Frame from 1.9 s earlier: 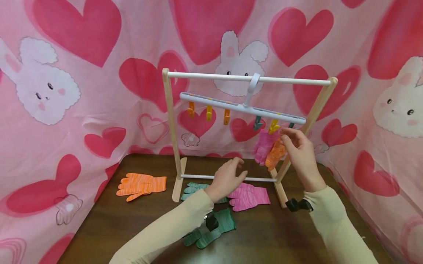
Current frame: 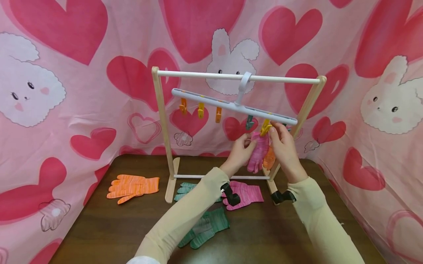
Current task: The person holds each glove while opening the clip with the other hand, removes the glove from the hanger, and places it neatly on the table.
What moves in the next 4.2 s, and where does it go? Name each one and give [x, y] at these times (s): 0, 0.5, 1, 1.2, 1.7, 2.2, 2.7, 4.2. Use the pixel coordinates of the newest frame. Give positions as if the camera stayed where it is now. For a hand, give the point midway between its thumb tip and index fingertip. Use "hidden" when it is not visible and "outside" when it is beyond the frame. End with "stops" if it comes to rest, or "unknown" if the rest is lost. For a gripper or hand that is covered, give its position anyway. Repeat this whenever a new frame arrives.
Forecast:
pink knit glove: [258, 153] [258, 155] [258, 155] [257, 156] [251, 159] [246, 170] [242, 183] [254, 224]
left hand: [258, 140] [255, 140] [257, 145] [256, 147] [251, 150] [246, 160] [243, 172] [258, 210]
right hand: [272, 124] [268, 125] [266, 123] [267, 123] [265, 124] [266, 127] [266, 136] [278, 166]

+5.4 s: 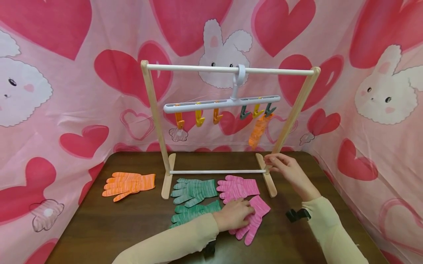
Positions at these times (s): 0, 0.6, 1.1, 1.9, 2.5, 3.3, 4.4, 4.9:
orange knit glove: [260, 130] [260, 130] [260, 130] [260, 130] [260, 130] [260, 130] [261, 157] [263, 164]
left hand: [252, 222] [251, 188] [244, 185] [244, 175] [245, 168] [252, 161] [262, 148] [265, 151]
right hand: [270, 158] [271, 129] [272, 102] [273, 109] [278, 114] [297, 121] [278, 131] [280, 129]

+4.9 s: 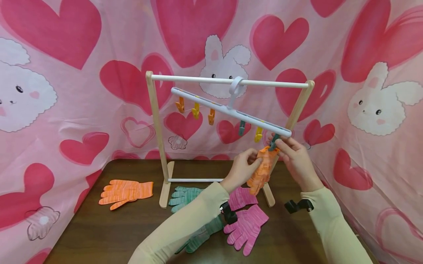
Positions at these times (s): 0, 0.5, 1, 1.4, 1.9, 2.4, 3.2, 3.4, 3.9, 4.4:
orange knit glove: [262, 169] [263, 170] [254, 176] [242, 178] [223, 182] [202, 183] [159, 203] [145, 213] [132, 218] [135, 217]
left hand: [263, 159] [264, 160] [255, 165] [243, 168] [224, 172] [201, 175] [163, 191] [154, 201] [140, 210] [142, 210]
right hand: [277, 137] [279, 137] [277, 138] [276, 138] [277, 143] [270, 160] [263, 176] [262, 177] [261, 177] [260, 180]

